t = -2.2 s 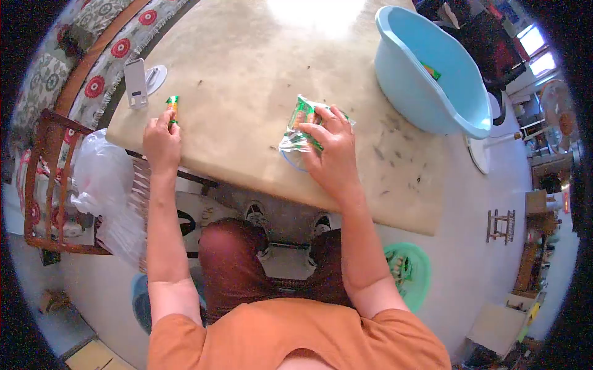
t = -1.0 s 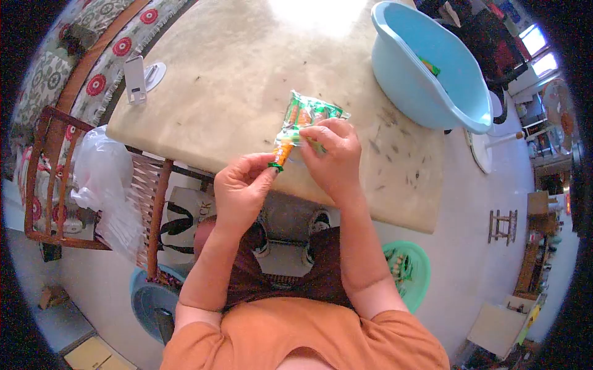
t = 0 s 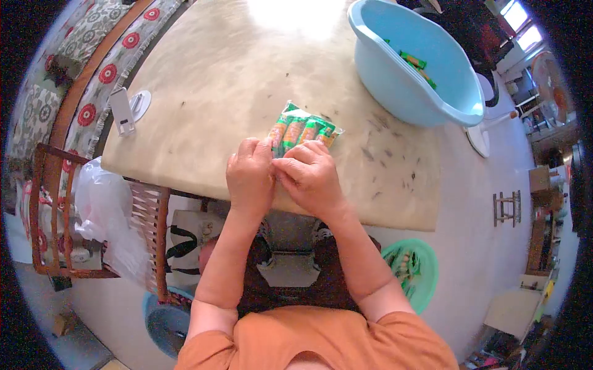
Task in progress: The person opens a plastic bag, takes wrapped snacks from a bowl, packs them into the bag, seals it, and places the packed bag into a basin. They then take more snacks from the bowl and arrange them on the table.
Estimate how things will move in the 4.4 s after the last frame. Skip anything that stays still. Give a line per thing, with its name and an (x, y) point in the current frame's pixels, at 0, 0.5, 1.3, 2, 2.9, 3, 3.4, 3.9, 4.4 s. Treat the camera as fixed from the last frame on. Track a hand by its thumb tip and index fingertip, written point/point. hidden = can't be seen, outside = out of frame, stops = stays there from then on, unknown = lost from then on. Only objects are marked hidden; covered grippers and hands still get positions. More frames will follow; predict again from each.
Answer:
clear zip bag of snacks: (302, 134) (306, 132) (310, 137) (320, 138) (324, 145) (324, 144) (326, 140) (325, 140) (326, 166)
green and orange wrapped snack: (277, 135) (282, 125) (290, 125) (300, 128) (302, 136) (302, 136) (303, 133) hidden hidden
left hand: (271, 154)/(270, 140) (274, 154)/(272, 149) (284, 143)/(285, 121) (307, 154)/(307, 131) (290, 178)/(299, 163) (290, 176)/(300, 166) (297, 162)/(300, 161) (294, 108)/(306, 91) (296, 142)/(298, 144)
right hand: (280, 173)/(278, 166) (288, 174)/(287, 168) (314, 155)/(333, 129) (334, 161)/(345, 130) (338, 187)/(358, 159) (341, 189)/(358, 163) (348, 170)/(354, 159) (364, 128)/(370, 126) (361, 146)/(367, 144)

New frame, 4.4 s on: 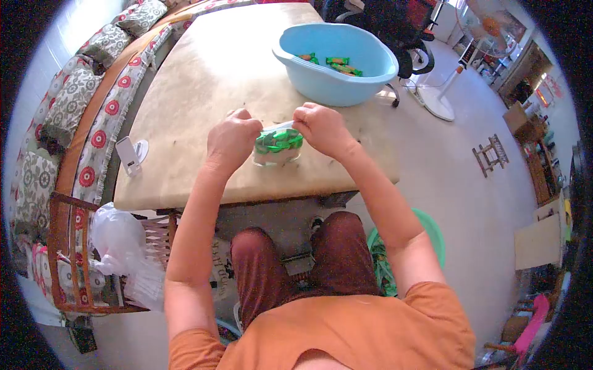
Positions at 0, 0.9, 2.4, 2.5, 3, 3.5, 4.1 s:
clear zip bag of snacks: (278, 144) (299, 264) (298, 268) (299, 268) (298, 266) (306, 273) (301, 270)
left hand: (254, 134)/(256, 136) (272, 255)/(271, 248) (269, 253)/(269, 253) (269, 252)/(269, 253) (267, 253)/(267, 250) (298, 276)/(301, 263) (277, 267)/(273, 265)
right hand: (296, 124)/(300, 122) (321, 252)/(323, 248) (313, 257)/(317, 247) (315, 259)/(317, 249) (314, 262)/(319, 252) stops

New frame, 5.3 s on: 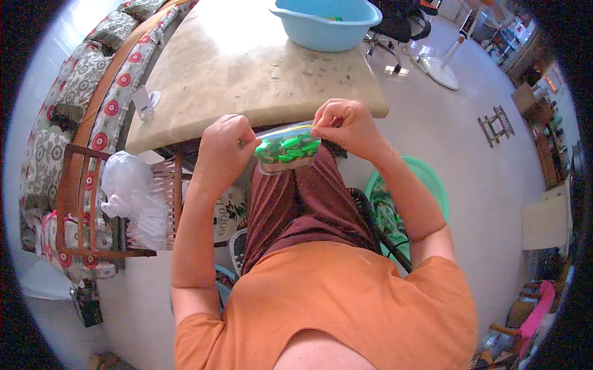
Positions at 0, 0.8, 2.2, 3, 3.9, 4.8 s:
clear zip bag of snacks: (287, 149) (286, 164) (276, 151) (284, 154) (295, 147) (452, 181)
left hand: (255, 141)/(243, 140) (245, 145)/(243, 144) (257, 133)/(258, 136) (269, 145)/(263, 143) (279, 141)/(274, 140) (360, 173)/(365, 163)
right hand: (314, 132)/(323, 131) (324, 133)/(327, 133) (281, 135)/(284, 131) (296, 139)/(300, 136) (317, 137)/(316, 126) (457, 175)/(457, 177)

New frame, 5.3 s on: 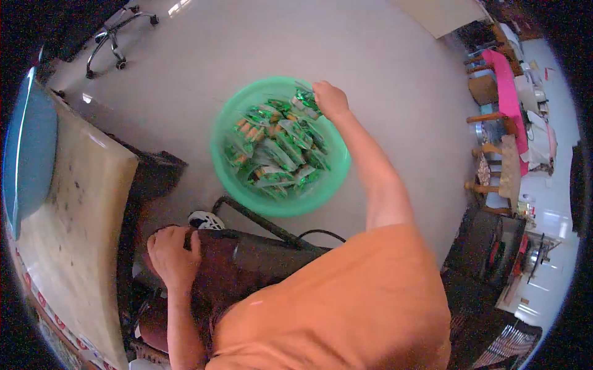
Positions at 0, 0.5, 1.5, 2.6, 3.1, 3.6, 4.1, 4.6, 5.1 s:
large light blue plastic basin: (30, 153) (30, 153) (30, 153) (23, 179) (23, 175) (25, 181) stops
pair of green and orange wrapped snacks: hidden hidden hidden (29, 248) (30, 229) (33, 233) (44, 308) (52, 322) (52, 322)
pair of green and orange wrapped snacks: hidden hidden hidden hidden (22, 217) (22, 217) (22, 217) (22, 217) (28, 196)
left hand: (193, 235)/(186, 232) (194, 230)/(187, 232) (168, 278)/(144, 260) (124, 317)/(110, 312) (38, 226)/(27, 217) (43, 203)/(32, 197) (55, 292)/(50, 300) (50, 292)/(43, 298) (37, 193)/(29, 198)
right hand: (316, 95)/(316, 92) (285, 123)/(287, 107) unknown

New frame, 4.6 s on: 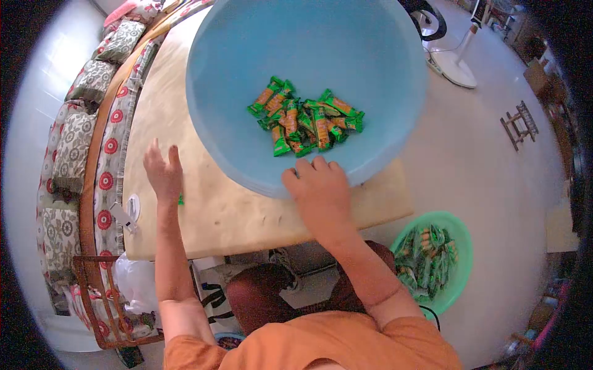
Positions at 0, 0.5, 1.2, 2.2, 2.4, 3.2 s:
large light blue plastic basin: (308, 83) (305, 82) (292, 93) (301, 85) (304, 87) (308, 90)
pair of green and orange wrapped snacks: (271, 97) (279, 89) (164, 150) (188, 176) stops
left hand: (175, 152)/(157, 143) (284, 98)/(267, 85) (172, 148)/(157, 138) (192, 160)/(180, 144) (243, 118)/(235, 94) (291, 123)/(281, 103)

